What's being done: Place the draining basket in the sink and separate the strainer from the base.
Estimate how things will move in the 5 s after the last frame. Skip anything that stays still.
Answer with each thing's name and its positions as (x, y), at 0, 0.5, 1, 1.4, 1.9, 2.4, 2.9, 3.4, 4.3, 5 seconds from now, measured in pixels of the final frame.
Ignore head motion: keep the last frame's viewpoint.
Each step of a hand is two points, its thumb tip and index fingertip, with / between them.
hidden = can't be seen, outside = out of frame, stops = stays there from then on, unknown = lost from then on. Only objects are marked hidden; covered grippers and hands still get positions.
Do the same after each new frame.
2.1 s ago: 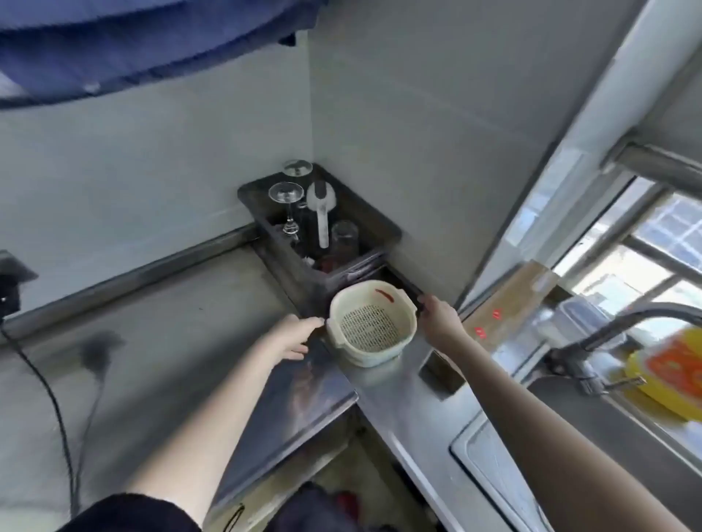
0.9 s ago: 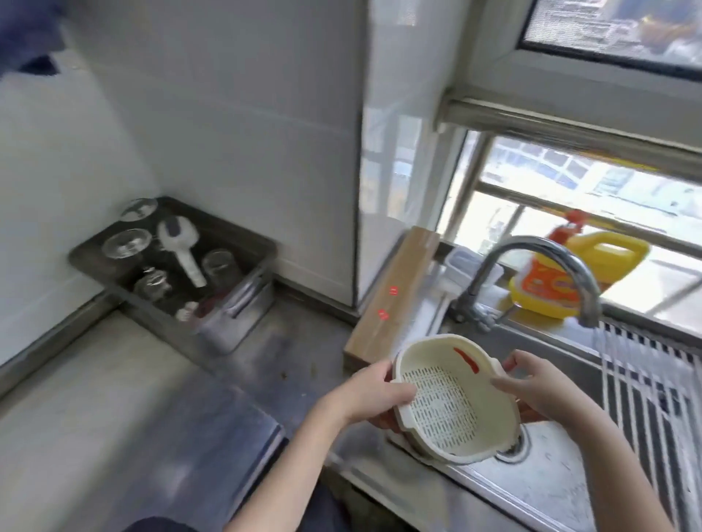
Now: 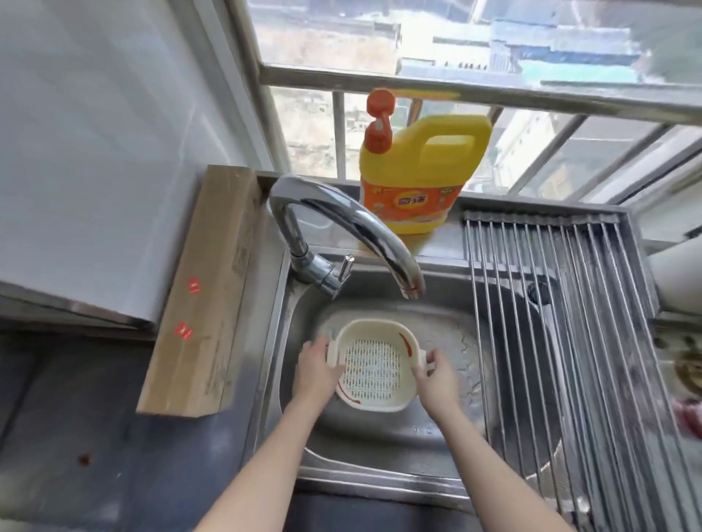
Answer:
cream plastic strainer basket: (375, 364) (367, 355) (375, 358) (383, 340) (354, 293) (422, 316) (443, 352) (429, 329) stops
mint green strainer basket: hidden hidden hidden hidden (357, 368) (369, 363) (372, 365) (372, 362) (383, 351) (455, 381)
clear plastic base bowl: hidden hidden hidden hidden hidden hidden hidden hidden (349, 370) (367, 372)
left hand: (343, 366)/(335, 342) (334, 350)/(333, 346) (341, 359)/(336, 363) (346, 364)/(341, 372) (330, 364)/(327, 372) (323, 360)/(327, 367) (339, 359)/(329, 364) (339, 352)/(341, 359) (327, 366)/(329, 368) (340, 365)/(331, 367)
right hand: (417, 365)/(421, 364) (361, 369)/(370, 366) (344, 368)/(353, 378) (351, 362)/(361, 370) (390, 339)/(398, 352) (452, 372)/(445, 367) (465, 424)/(465, 424) (408, 355)/(406, 340) (387, 358)/(393, 371) (420, 381)/(432, 383)

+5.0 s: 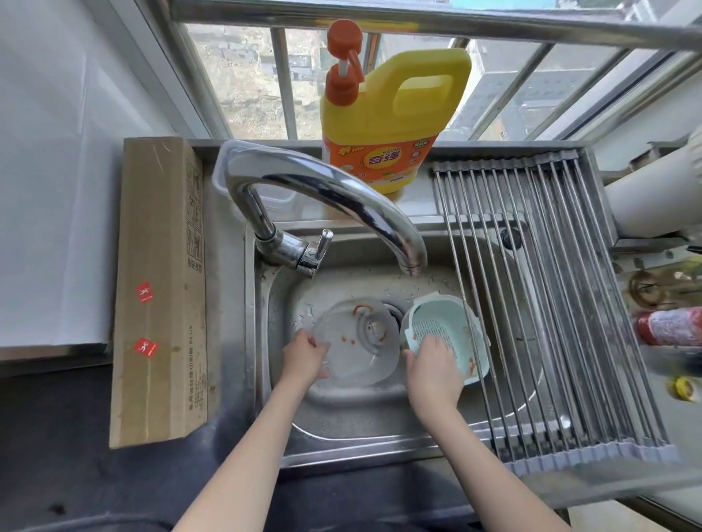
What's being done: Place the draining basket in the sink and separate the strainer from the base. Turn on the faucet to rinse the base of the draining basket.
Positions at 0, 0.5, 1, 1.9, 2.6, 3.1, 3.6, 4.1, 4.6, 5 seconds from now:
clear plastic base bowl: (355, 343) (356, 349) (356, 311) (384, 341) (431, 194) (426, 190) (413, 196) (421, 194) (402, 329) (357, 336)
orange pump head of the dish soap bottle: (344, 38) (344, 38) (344, 38) (344, 38) (344, 38) (343, 53) (343, 88) (341, 68) (339, 40) (339, 40)
left hand: (326, 342)/(317, 346) (324, 353)/(320, 347) (323, 328)/(317, 324) (326, 349)/(327, 348) (336, 214)/(339, 215) (324, 185)/(336, 201) (304, 208)/(334, 204) (305, 211)/(332, 208) (341, 322)/(331, 323) (304, 347)/(292, 350)
right hand: (411, 343)/(421, 343) (443, 365)/(440, 356) (439, 312)/(439, 301) (375, 204)/(366, 209) outside outside/(259, 25) (222, 6)/(260, 29) outside/(262, 10) (393, 141)/(398, 173) (312, 223)/(349, 244)

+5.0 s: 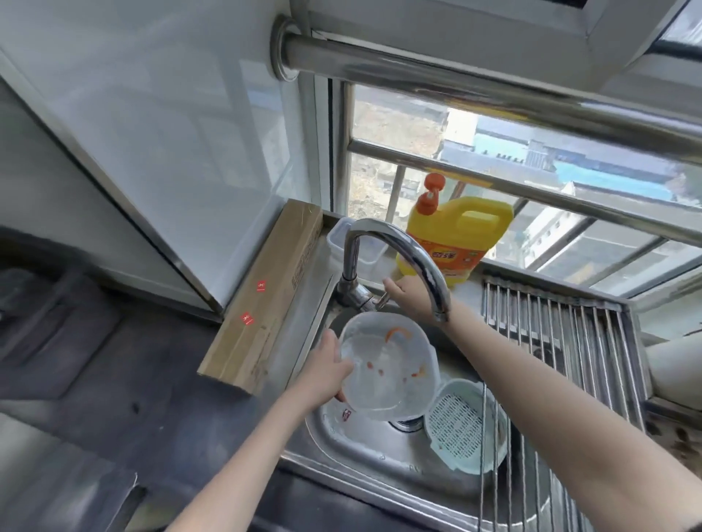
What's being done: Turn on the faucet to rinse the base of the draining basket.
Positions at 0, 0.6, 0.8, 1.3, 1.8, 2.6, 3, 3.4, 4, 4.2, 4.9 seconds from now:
clear plastic base bowl: (386, 365) (404, 375) (405, 373) (430, 376) (440, 363) (424, 370) (435, 365) (436, 350) (442, 371) (437, 370) (444, 346)
left hand: (345, 359)/(338, 354) (366, 364)/(357, 358) (364, 363)/(358, 357) (389, 372)/(385, 365) (394, 356)/(389, 348) (389, 366)/(386, 355) (391, 368)/(389, 358) (407, 354)/(403, 372) (406, 379)/(407, 397) (407, 371)/(406, 394) (413, 358)/(431, 383)
right hand: (382, 279)/(403, 302) (396, 303)/(414, 326) (399, 295)/(416, 321) (429, 334)/(407, 338) (403, 383)/(394, 341) (417, 376)/(425, 344) (405, 416)/(392, 380) (441, 402)/(422, 370) (405, 383)/(404, 349) (432, 378)/(429, 337) (411, 404)/(407, 386)

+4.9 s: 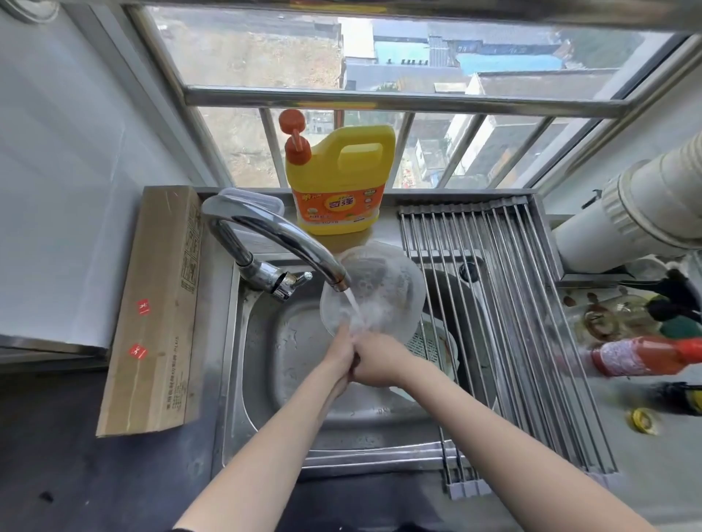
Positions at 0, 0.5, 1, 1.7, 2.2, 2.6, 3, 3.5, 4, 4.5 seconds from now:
clear plastic base bowl: (373, 296) (362, 297) (368, 305) (333, 329) (350, 308) (366, 299) (363, 304) (359, 317) (358, 312) (354, 322)
left hand: (347, 318)/(370, 336) (337, 322)/(359, 336) (351, 335)/(355, 345) (311, 372)/(312, 367) (322, 325)/(323, 328) (345, 326)/(333, 319) (353, 337)/(333, 327) (336, 322)/(323, 343) (318, 319)/(319, 338) (313, 331)/(314, 341)
right hand: (354, 368)/(348, 349) (377, 350)/(368, 333) (386, 342)/(386, 323) (392, 369)/(384, 367) (405, 369)/(396, 366) (407, 373)/(399, 369) (404, 380)/(395, 374) (408, 370)/(393, 370) (317, 366)/(316, 310) (393, 337)/(383, 310)

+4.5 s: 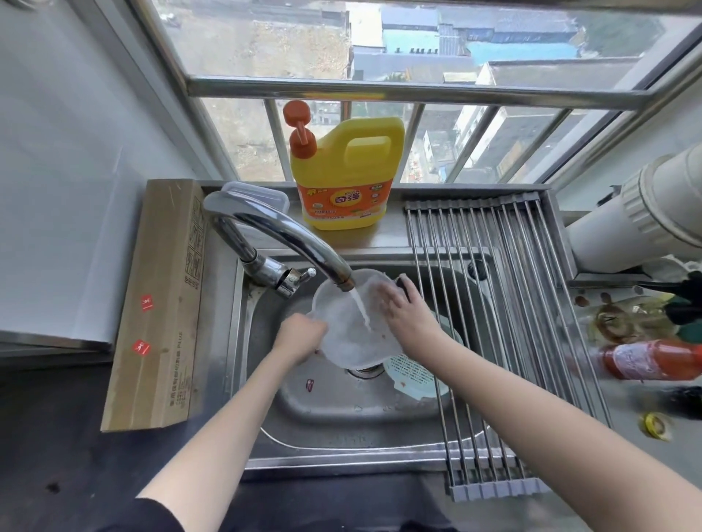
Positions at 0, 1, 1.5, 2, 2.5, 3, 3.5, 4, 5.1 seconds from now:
clear plastic base bowl: (359, 319) (338, 329) (327, 334) (341, 330) (346, 331) (328, 324) (326, 335) (339, 328) (361, 339)
left hand: (317, 329)/(318, 338) (314, 358)/(316, 369) (322, 382)/(324, 383) (308, 365)/(319, 383) (311, 357)/(319, 376) (302, 357)/(310, 367) (299, 368)/(301, 382) (316, 365)/(323, 379) (335, 378)/(342, 390)
right hand: (398, 336)/(388, 308) (385, 348)/(371, 312) (406, 343)/(405, 348) (383, 325)/(374, 321) (364, 336)/(354, 302) (374, 345)/(383, 351) (383, 382)/(380, 376) (351, 333)/(332, 300) (354, 339)/(343, 337)

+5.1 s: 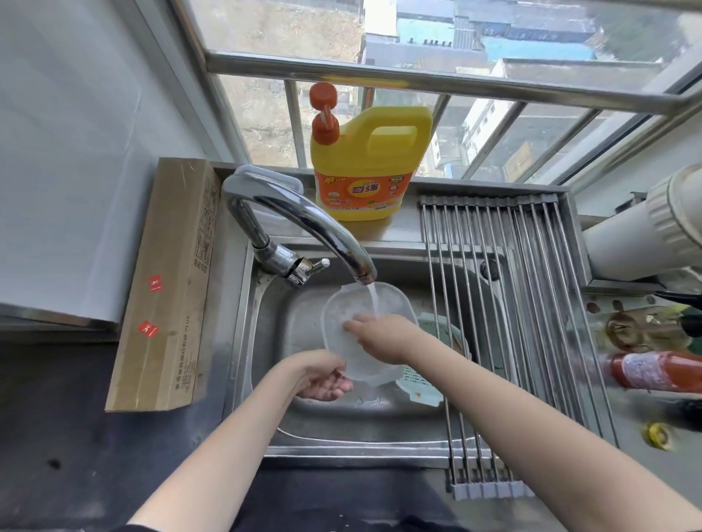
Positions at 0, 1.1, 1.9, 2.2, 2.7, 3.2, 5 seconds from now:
clear plastic base bowl: (369, 332) (335, 355) (364, 306) (372, 293) (387, 303) (391, 318) (380, 320)
left hand: (340, 370)/(348, 383) (296, 296)/(303, 347) (347, 322)/(349, 348) (345, 340)/(358, 341) (361, 346)/(363, 347) (336, 284)/(325, 295) unknown
right hand: (362, 333)/(351, 330) (365, 313)/(351, 333) (336, 341)/(340, 341) (355, 348)/(369, 326) (359, 350)/(363, 350) (349, 330)/(345, 289) (420, 298)/(434, 295)

